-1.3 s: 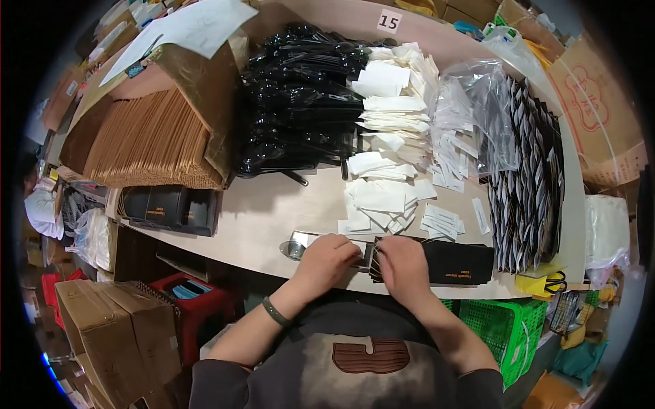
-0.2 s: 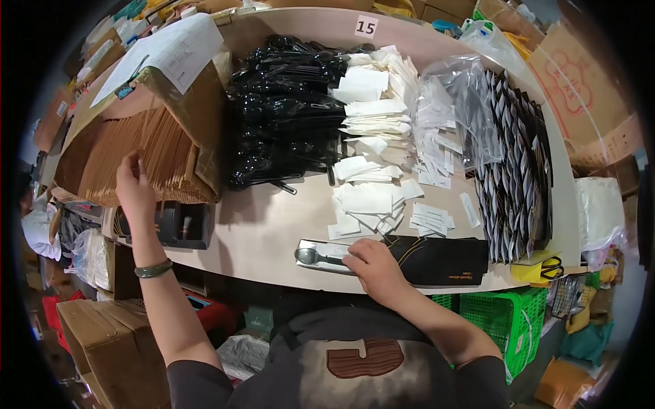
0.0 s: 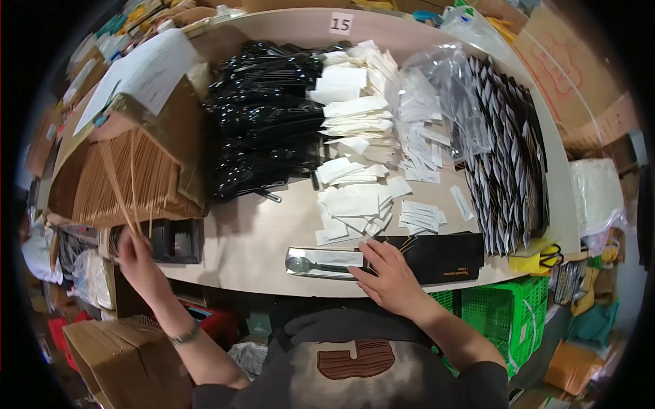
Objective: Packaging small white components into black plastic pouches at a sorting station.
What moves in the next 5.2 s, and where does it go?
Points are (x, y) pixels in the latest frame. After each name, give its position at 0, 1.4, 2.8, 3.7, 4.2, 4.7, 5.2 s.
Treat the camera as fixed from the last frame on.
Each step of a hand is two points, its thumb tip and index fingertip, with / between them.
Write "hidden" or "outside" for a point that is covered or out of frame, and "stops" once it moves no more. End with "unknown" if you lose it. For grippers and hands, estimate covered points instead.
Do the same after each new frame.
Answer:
metal scoop: (327, 263) (315, 200) (320, 269) (305, 256) stops
black pouch with gold lines: (432, 259) (559, 187) hidden hidden hidden hidden hidden
black plastic spoon: hidden hidden hidden (279, 181) (293, 233) hidden hidden
white napkin and sachet: hidden hidden hidden (312, 269) (322, 248) (331, 242) (318, 246)
left hand: (139, 230)/(141, 226) (303, 244)/(288, 234) (284, 270)/(277, 245) (265, 197)/(263, 192) (292, 252)/(283, 241) (304, 269)/(313, 257) (149, 185)/(125, 181)
right hand: (363, 280)/(352, 268) (497, 168)/(501, 166) (449, 198)/(451, 197) (328, 271)/(326, 263) (327, 241)/(325, 237) (338, 275)/(325, 260) (343, 275)/(336, 262)

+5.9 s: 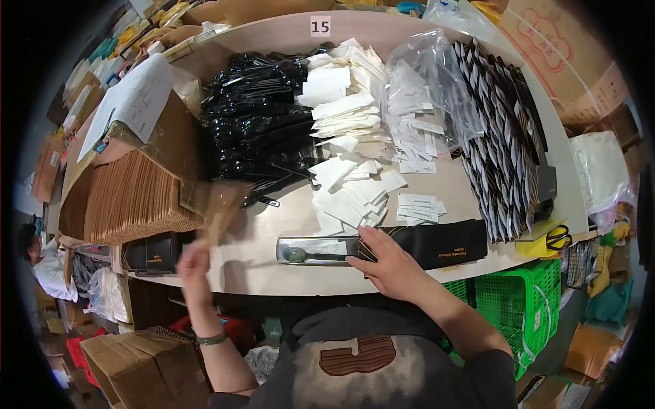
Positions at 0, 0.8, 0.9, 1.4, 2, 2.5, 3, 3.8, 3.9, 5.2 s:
metal scoop: (319, 251) (319, 251) (312, 250) (320, 213) (339, 242) (332, 267) (313, 269) stops
black pouch with gold lines: (427, 245) (424, 259) (427, 258) (566, 171) hidden hidden hidden hidden hidden hidden
black pouch with gold lines: hidden hidden hidden (442, 252) (433, 250) (430, 249) (419, 251) stops
black plastic spoon: hidden hidden hidden hidden hidden hidden hidden (280, 179) (277, 162) hidden
left hand: (200, 249)/(203, 243) (354, 262)/(352, 238) (346, 271)/(337, 242) (310, 262)/(297, 251) (320, 280)/(308, 256) (304, 297)/(301, 263) (341, 195)/(340, 171) (276, 184)/(281, 176) (277, 177)/(278, 171) (279, 257)/(281, 251)
right hand: (367, 274)/(349, 261) (357, 273)/(355, 253) (365, 274)/(354, 252) (495, 155)/(506, 142) (370, 271)/(387, 264) (365, 259)/(374, 259) (427, 207)/(427, 207) (358, 227)/(359, 224) (355, 213)/(356, 210) (336, 284)/(321, 267)

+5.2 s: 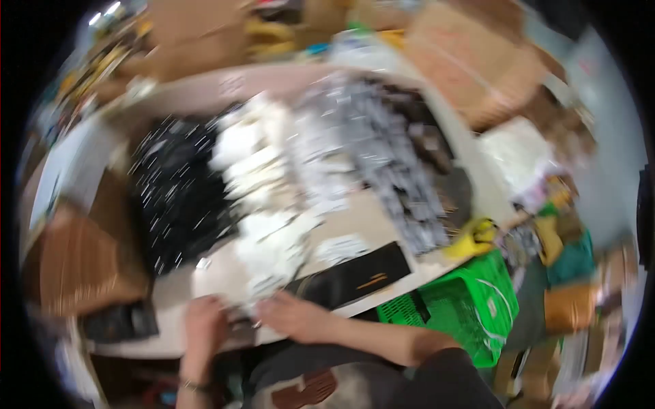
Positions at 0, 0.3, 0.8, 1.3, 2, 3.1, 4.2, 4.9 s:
metal scoop: (241, 325) (241, 325) (241, 325) (241, 325) (254, 252) (272, 315) (251, 318) (251, 318)
black pouch with gold lines: (346, 281) (346, 281) (346, 281) (342, 295) (446, 162) hidden hidden hidden
black plastic spoon: hidden hidden hidden hidden hidden hidden (203, 240) (249, 312)
pair of wooden chopsticks: hidden hidden (124, 301) (250, 302) hidden hidden hidden hidden
white napkin and sachet: hidden hidden hidden hidden hidden hidden (261, 275) (264, 311)
left hand: (221, 312)/(222, 307) (89, 267)/(87, 262) (133, 314)/(137, 314) (243, 310)/(226, 302) (238, 299)/(225, 291) (263, 337)/(251, 302) (195, 251)/(193, 245) (235, 324)/(234, 312)
right hand: (280, 329)/(262, 316) (275, 333)/(256, 318) (300, 319)/(279, 313) (291, 329)/(280, 307) (370, 183)/(376, 175) (325, 265)/(322, 258) (278, 278)/(275, 274) (287, 313)/(282, 297)

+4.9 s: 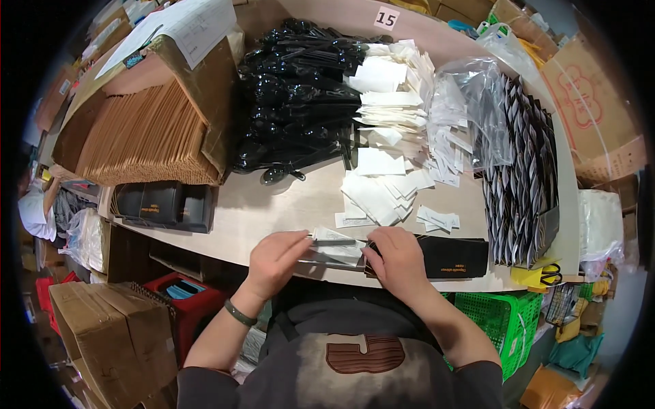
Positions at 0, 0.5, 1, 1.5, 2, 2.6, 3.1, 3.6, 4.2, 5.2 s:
metal scoop: (336, 257) (336, 257) (336, 257) (336, 257) (336, 257) (345, 244) (368, 228) (361, 239) (350, 257) (350, 249)
black pouch with gold lines: (438, 258) (431, 253) (431, 253) (431, 253) (431, 253) (429, 268) (558, 214) hidden hidden hidden
black pouch with gold lines: hidden hidden hidden hidden hidden hidden (438, 256) (451, 252) (435, 257) (435, 257)
left hand: (300, 250)/(307, 236) (300, 260)/(314, 250) (203, 167)/(201, 160) (156, 140)/(157, 131) (252, 241)/(258, 235) (338, 263)/(335, 227) (340, 278)/(335, 256) (319, 269)/(317, 239) (319, 277)/(314, 237) (299, 235)/(302, 218)
right hand: (360, 258)/(364, 240) (353, 274)/(354, 250) (350, 268)/(338, 253) (348, 263)/(336, 250) (361, 270)/(348, 257) (364, 276)/(357, 253) (480, 229)/(490, 217) (381, 253)/(391, 255) (443, 162)/(457, 150) (414, 187)/(418, 185)

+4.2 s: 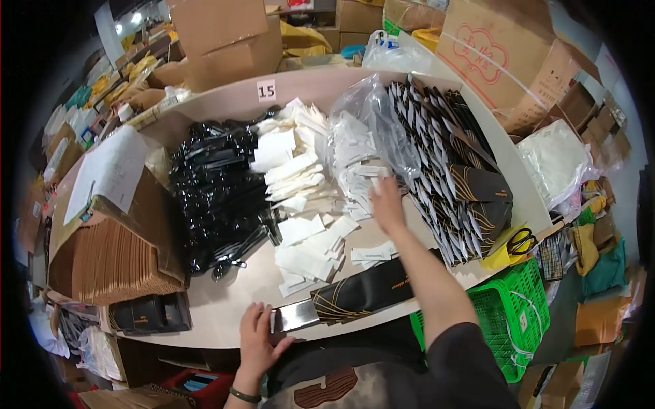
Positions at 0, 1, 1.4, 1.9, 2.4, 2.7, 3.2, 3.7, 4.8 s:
metal scoop: (297, 317) (291, 312) (274, 307) (274, 307) (274, 307) (274, 307) (274, 307) (274, 307) (312, 297)
black pouch with gold lines: (368, 290) (368, 290) (368, 290) (368, 290) (382, 285) (383, 280) stops
black plastic spoon: hidden hidden (246, 250) (243, 254) (297, 304) (276, 315) (276, 315) (276, 315) hidden
white napkin and sachet: hidden hidden (300, 256) (283, 301) (297, 295) (286, 308) (286, 308) (286, 308) hidden
left hand: (290, 339)/(270, 309) (260, 311)/(256, 297) (241, 269)/(237, 258) (236, 264)/(235, 256) (277, 310)/(289, 295) (202, 292)/(201, 277) (111, 258)/(110, 254) (230, 322)/(231, 318) (308, 340)/(300, 321)
right hand: (365, 195)/(375, 177) (344, 232)/(347, 228) (315, 255)/(324, 252) (299, 304)/(303, 299) (324, 316)/(322, 300) (317, 327)/(299, 313) (313, 326)/(297, 315) (317, 323)/(299, 316) (397, 242)/(403, 223)

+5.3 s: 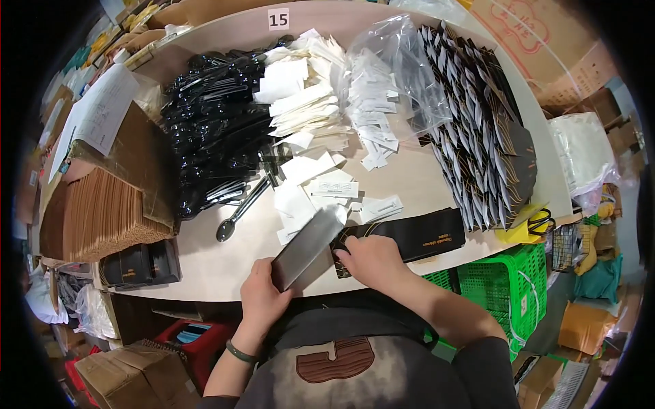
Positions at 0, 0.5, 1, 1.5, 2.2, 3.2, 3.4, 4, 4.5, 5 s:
metal scoop: (308, 247) (296, 267) (288, 265) (288, 265) (288, 265) (288, 265) (288, 265) (276, 267) (374, 248) (306, 267)
black pouch with gold lines: (406, 239) (380, 250) (391, 245) (391, 245) (391, 245) (391, 245) (382, 262) (409, 250) hidden hidden
black pouch with gold lines: hidden hidden hidden hidden hidden hidden hidden hidden (423, 236) (409, 241)
black plastic spoon: hidden hidden hidden (244, 209) hidden (281, 272) hidden hidden hidden hidden
pair of wooden chopsticks: hidden hidden hidden hidden hidden (264, 262) (283, 267) hidden hidden hidden
white napkin and sachet: hidden hidden (317, 214) (292, 272) (284, 265) (292, 261) hidden hidden hidden hidden
left hand: (292, 288)/(279, 266) (283, 289)/(278, 253) (241, 237)/(237, 224) (233, 229)/(232, 223) (248, 264)/(251, 250) (220, 276)/(224, 268) (265, 270)/(257, 262) (276, 278)/(274, 257) (346, 304)/(346, 275) (277, 304)/(270, 270)
right hand: (337, 260)/(355, 255) (347, 240)/(346, 234) (337, 218)/(340, 213) (310, 275)/(312, 269) (318, 279)/(303, 269) (333, 274)/(310, 270) (317, 287)/(303, 270) (307, 285)/(303, 275) (375, 273)/(367, 247) (340, 251)/(351, 253)

